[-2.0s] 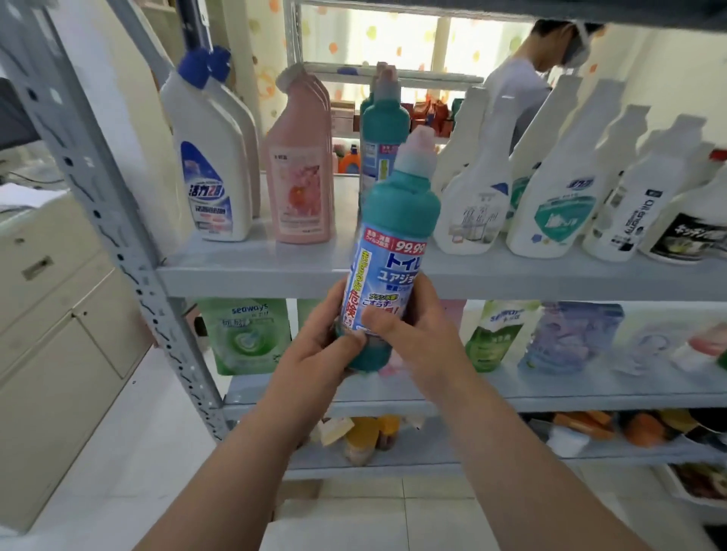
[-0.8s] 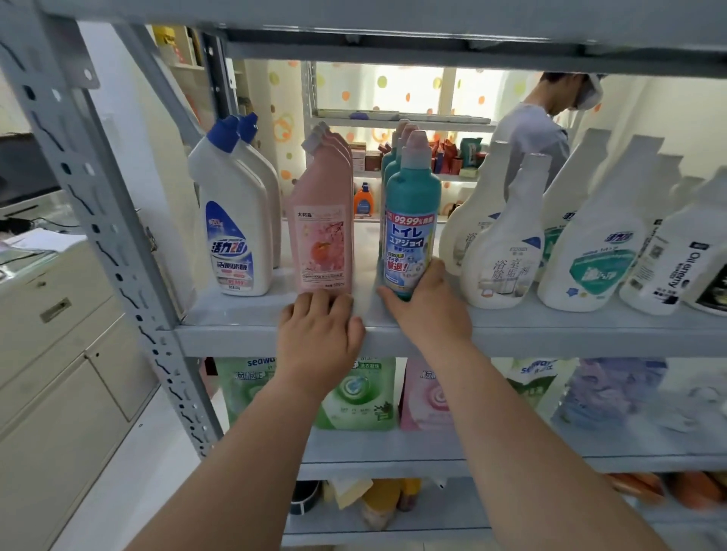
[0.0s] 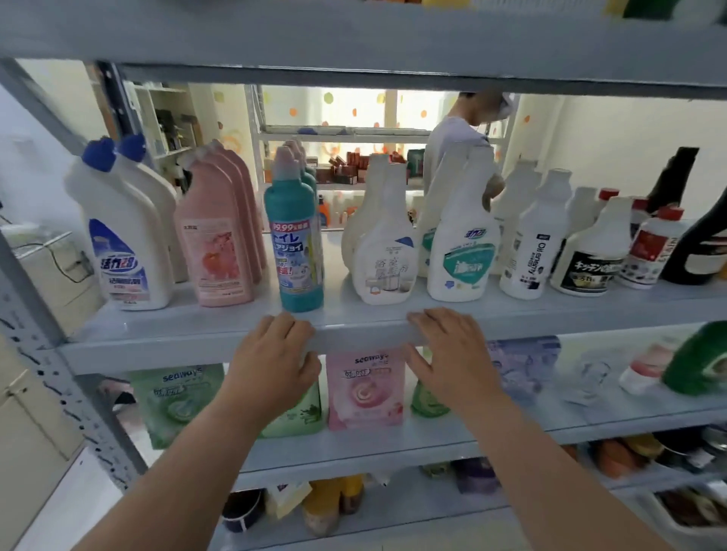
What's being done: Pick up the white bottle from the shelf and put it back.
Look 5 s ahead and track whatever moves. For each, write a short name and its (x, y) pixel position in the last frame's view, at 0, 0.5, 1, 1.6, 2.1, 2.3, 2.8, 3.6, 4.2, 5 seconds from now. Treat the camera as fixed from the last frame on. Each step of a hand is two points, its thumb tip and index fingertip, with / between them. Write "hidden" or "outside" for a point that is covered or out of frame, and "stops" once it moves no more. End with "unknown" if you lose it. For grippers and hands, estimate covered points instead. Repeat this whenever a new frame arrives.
white bottle with blue corner label: (386, 244) (386, 243) (448, 314) (393, 495) (379, 549) (381, 517) (479, 507) (498, 496) (419, 532) (362, 451)
left hand: (310, 352)/(301, 338) (387, 277)/(350, 266) (420, 335)/(391, 322) (371, 475)/(403, 502) outside/(361, 478) outside/(375, 499) (433, 495)/(467, 501) (458, 491)/(445, 475) outside/(385, 511) (330, 421)/(349, 399)
right hand: (411, 346)/(416, 320) (420, 365)/(423, 316) (448, 330)/(430, 311) (403, 431)/(366, 447) (362, 538)/(360, 520) (384, 472)/(369, 457) (457, 425)/(418, 451) (467, 421)/(456, 413) (435, 424)/(453, 453) (379, 427)/(390, 380)

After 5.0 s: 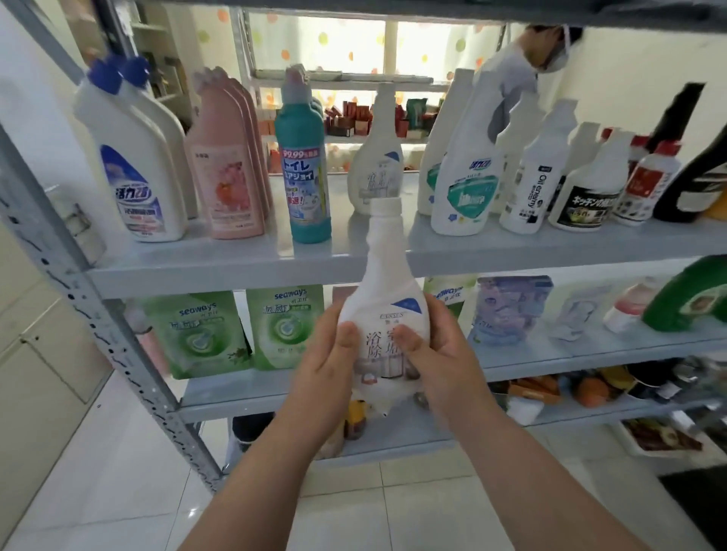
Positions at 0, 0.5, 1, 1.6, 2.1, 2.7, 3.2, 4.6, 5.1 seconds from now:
white bottle with blue corner label: (384, 316) (441, 205) (435, 192) (416, 193) (380, 184) (364, 163) (360, 171) stops
white bottle with blue corner label: (376, 161) (376, 161) (386, 156) (348, 191) (317, 194) (310, 197) (321, 200) (496, 433) (523, 446)
left hand: (349, 315)/(365, 297) (392, 151)/(376, 137) (396, 176)/(371, 167) (356, 209)/(338, 181) (324, 208)/(305, 183) (313, 212)/(298, 188) (324, 220)/(310, 200) (503, 495)/(456, 397) (493, 449)/(508, 463)
right hand: (391, 320)/(399, 290) (455, 207)/(471, 182) (451, 195)/(469, 168) (424, 195)/(446, 170) (385, 208)/(370, 149) (363, 196)/(357, 135) (370, 248)/(362, 241) (490, 439)/(493, 421) (526, 386)/(503, 365)

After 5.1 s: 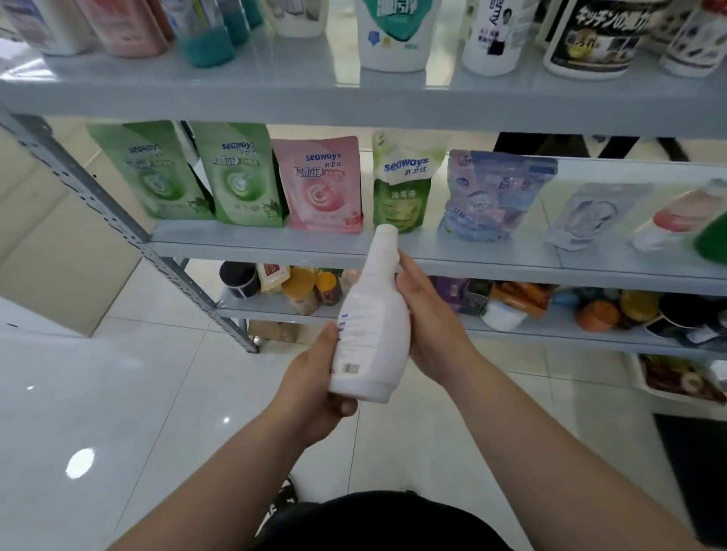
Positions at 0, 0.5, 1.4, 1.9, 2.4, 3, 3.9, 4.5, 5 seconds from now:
white bottle with blue corner label: (373, 326) (370, 347) (219, 266) (197, 133) outside outside outside stops
white bottle with green shield label: (396, 28) (396, 28) (396, 28) (396, 28) (396, 28) (396, 28) (396, 28) outside outside
left hand: (336, 321)/(361, 340) (349, 332)/(389, 353) (207, 311)/(222, 252) (135, 138)/(151, 118) (242, 127)/(238, 88) (263, 148)/(250, 90) (261, 122)/(249, 94) (400, 38)/outside (393, 55)/(366, 2)
right hand: (390, 267)/(387, 244) (374, 304)/(389, 256) (214, 163)/(246, 188) (153, 134)/(180, 73) outside outside (407, 126)/(422, 100) (434, 147)/(441, 96) (417, 99)/(433, 61)

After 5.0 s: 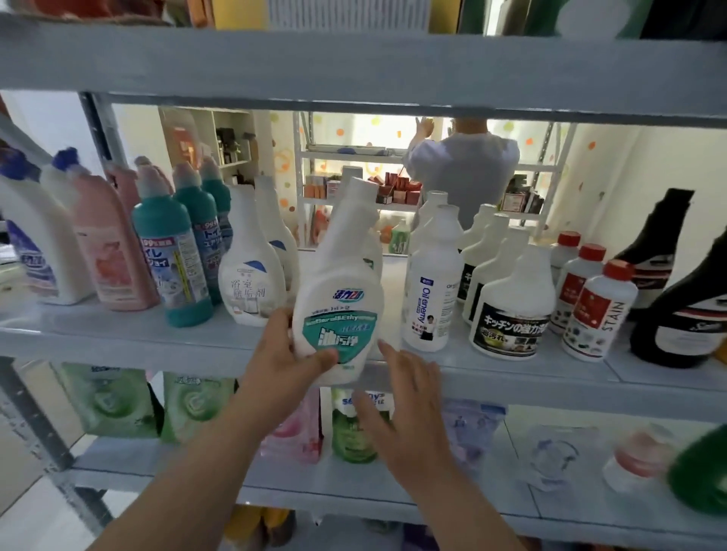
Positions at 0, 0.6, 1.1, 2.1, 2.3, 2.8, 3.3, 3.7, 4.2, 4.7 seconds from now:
white bottle with green shield label: (338, 298) (245, 504) outside outside outside outside outside outside outside (238, 445)
left hand: (336, 349)/(314, 316) (230, 511)/(261, 532) outside outside outside outside outside outside outside (202, 422)/(238, 420)
right hand: (356, 388)/(373, 348) (238, 472)/(271, 444) outside outside outside outside outside (311, 477)/(321, 517) (195, 472)/(212, 459) (215, 463)/(280, 407)

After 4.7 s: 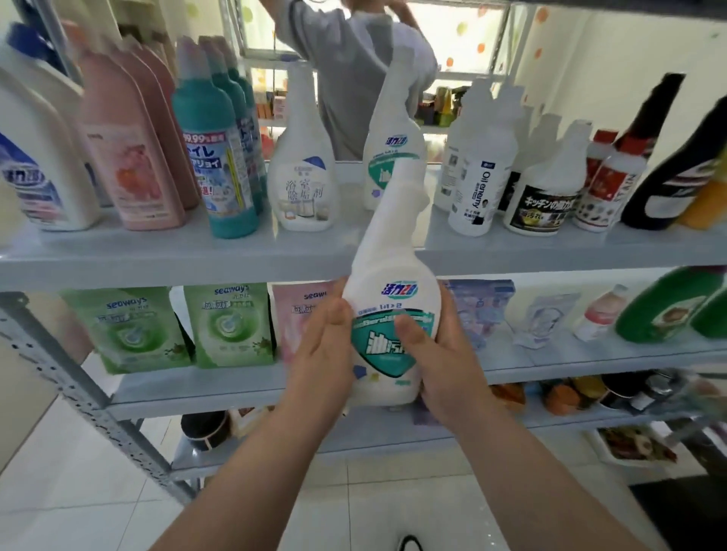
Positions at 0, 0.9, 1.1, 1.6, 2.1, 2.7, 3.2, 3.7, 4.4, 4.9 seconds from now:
white bottle with green shield label: (390, 304) (453, 180) (458, 179) (420, 176) (391, 157) (377, 141) (380, 146) stops
white bottle with green shield label: (393, 142) (403, 137) (391, 152) (347, 174) (337, 178) (335, 173) (367, 208) (389, 367) (510, 409) (525, 428)
left hand: (339, 297)/(365, 293) (421, 150)/(386, 163) (403, 190)/(373, 168) (363, 203)/(328, 171) (345, 207)/(325, 180) (343, 201)/(327, 176) (362, 237)/(348, 218) (358, 361)/(383, 382) (492, 482)/(444, 386) (499, 430)/(515, 436)
right hand: (389, 313)/(404, 275) (451, 198)/(487, 153) (456, 200)/(496, 155) (408, 194)/(449, 152) (391, 179)/(375, 112) (377, 189)/(374, 131) (400, 233)/(381, 226) (413, 344)/(389, 334) (513, 418)/(501, 376) (546, 377)/(511, 373)

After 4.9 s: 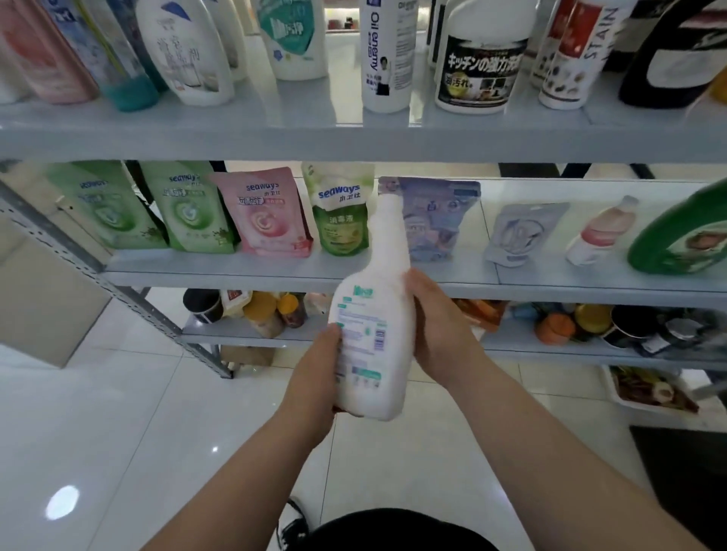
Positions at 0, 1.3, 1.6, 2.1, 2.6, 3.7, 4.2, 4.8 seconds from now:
white bottle with green shield label: (373, 324) (351, 336) (280, 332) (186, 272) (195, 64) outside (262, 6) (262, 6)
left hand: (344, 321)/(364, 330) (345, 379)/(320, 330) (284, 374)/(278, 319) (178, 280)/(200, 264) (186, 156)/(194, 110) (247, 170)/(234, 132) (243, 177)/(229, 129) (263, 153)/(243, 132)
right hand: (400, 275)/(380, 271) (392, 274)/(409, 296) (334, 233)/(343, 260) (160, 147)/(201, 169) (136, 104)/(231, 22) (221, 24)/outside (281, 144)/(304, 108) (428, 156)/(436, 130)

